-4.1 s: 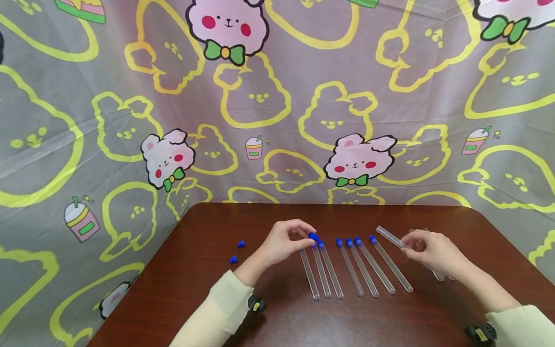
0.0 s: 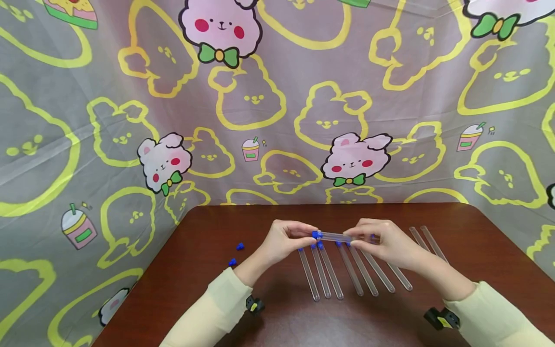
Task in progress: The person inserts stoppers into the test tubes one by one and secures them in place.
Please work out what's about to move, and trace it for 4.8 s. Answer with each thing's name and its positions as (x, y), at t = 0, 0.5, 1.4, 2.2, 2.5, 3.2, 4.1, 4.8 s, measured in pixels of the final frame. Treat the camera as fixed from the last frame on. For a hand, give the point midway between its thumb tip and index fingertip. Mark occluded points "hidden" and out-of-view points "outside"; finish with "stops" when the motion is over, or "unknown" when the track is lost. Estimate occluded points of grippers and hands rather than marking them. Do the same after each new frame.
blue stopper: (317, 234) (314, 238) (313, 242) (321, 239) (330, 240) (350, 225) (367, 220) (377, 228)
clear test tube: (355, 240) (352, 241) (351, 242) (358, 241) (368, 242) (384, 241) (400, 247) (406, 255)
left hand: (316, 236) (311, 238) (315, 241) (302, 243) (297, 247) (280, 252) (262, 254) (246, 256)
right hand: (348, 242) (347, 243) (346, 246) (356, 245) (364, 246) (381, 243) (390, 241) (396, 247)

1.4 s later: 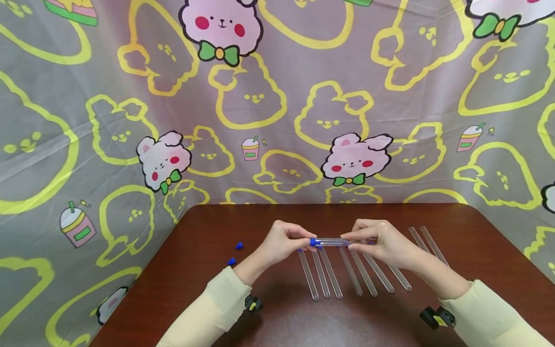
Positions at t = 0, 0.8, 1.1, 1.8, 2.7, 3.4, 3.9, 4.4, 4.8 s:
blue stopper: (313, 242) (321, 239) (331, 240) (350, 225) (367, 221) (377, 228) (384, 235) stops
clear test tube: (351, 243) (359, 242) (368, 243) (385, 242) (400, 248) (405, 255) (409, 262) (408, 265) (406, 266)
left hand: (315, 241) (302, 243) (296, 247) (280, 252) (262, 253) (245, 256) (240, 255) stops
right hand: (346, 246) (356, 245) (364, 247) (381, 244) (390, 242) (395, 248) (398, 255) stops

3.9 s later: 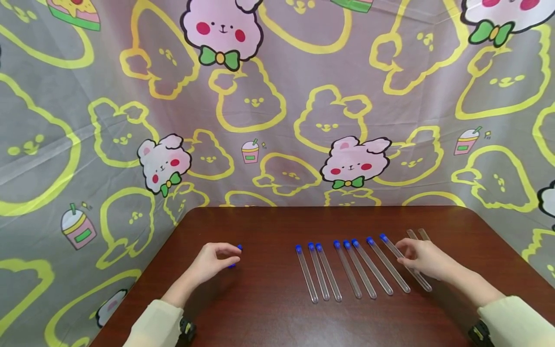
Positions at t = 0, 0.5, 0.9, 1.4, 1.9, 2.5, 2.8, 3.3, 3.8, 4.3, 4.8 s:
blue stopper: (232, 265) (232, 265) (232, 265) (232, 265) (232, 265) (233, 263) (232, 263) (233, 261) (236, 255) (246, 249) (256, 243)
left hand: (239, 257) (237, 257) (236, 255) (230, 255) (232, 257) (235, 262) (236, 264) (236, 263) (239, 257) (250, 252) (259, 245)
right hand: (397, 257) (396, 259) (395, 260) (396, 257) (404, 246) (409, 246) (412, 248) (417, 250) (420, 247) stops

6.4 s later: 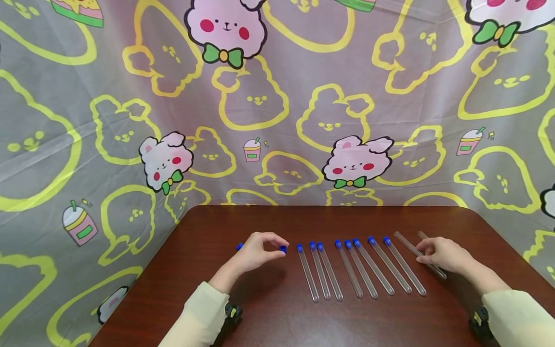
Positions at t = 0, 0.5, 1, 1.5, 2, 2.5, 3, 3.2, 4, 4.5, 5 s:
blue stopper: (283, 249) (287, 250) (292, 245) (300, 239) (304, 236) (308, 232) (310, 234) (313, 236) (314, 238) (312, 239) (311, 242)
clear test tube: (421, 255) (416, 248) (399, 245) (381, 246) (371, 249) (365, 250) (361, 252) (359, 253) (353, 251) (349, 244) (349, 246)
clear test tube: (422, 235) (430, 240) (438, 246) (447, 252) stops
left hand: (286, 250) (289, 250) (295, 246) (300, 241) (304, 237) (307, 233) (311, 235) (313, 236) (314, 239) stops
right hand: (419, 257) (413, 249) (396, 245) (378, 248) (369, 253) (364, 254) (358, 257) (356, 258) (349, 254) (348, 248) (346, 248)

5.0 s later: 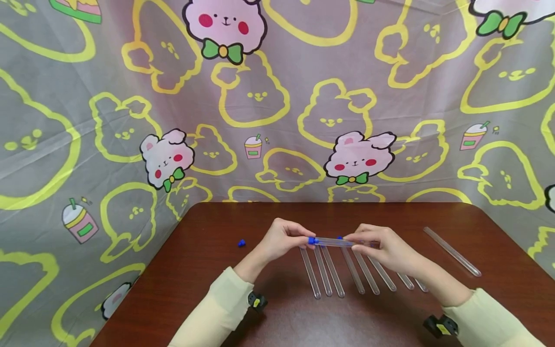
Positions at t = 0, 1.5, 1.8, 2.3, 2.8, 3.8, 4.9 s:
blue stopper: (312, 240) (314, 243) (314, 242) (314, 240) (316, 240) (339, 233) (380, 222)
clear test tube: (350, 244) (352, 243) (352, 244) (352, 243) (354, 245) (374, 244) (413, 247)
left hand: (313, 239) (315, 240) (317, 241) (315, 239) (316, 237) (302, 243) (278, 247)
right hand: (348, 246) (348, 246) (350, 246) (349, 247) (352, 249) (373, 247) (406, 244)

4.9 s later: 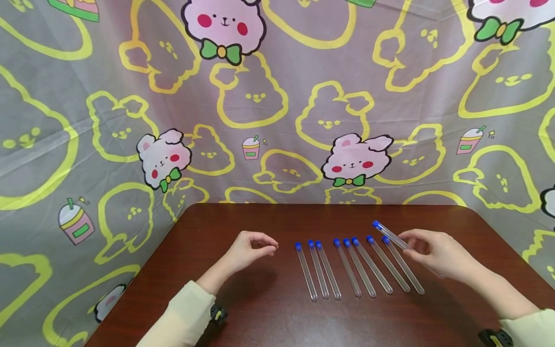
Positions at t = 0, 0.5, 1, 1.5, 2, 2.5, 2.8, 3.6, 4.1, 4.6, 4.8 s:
blue stopper: (376, 225) (385, 227) (394, 232) (398, 239) stops
clear test tube: (409, 250) (421, 253) (428, 259) (428, 264) (426, 267) (430, 272) (430, 272) (430, 272) (430, 272) hidden hidden
left hand: (276, 248) (264, 250) (259, 250) (258, 251) (255, 251) (249, 251) (243, 249) (236, 246) (241, 243) stops
right hand: (403, 246) (410, 249) (414, 253) (416, 259) (414, 261) (414, 255) (413, 251) (396, 249) (385, 255) (374, 259) (374, 260)

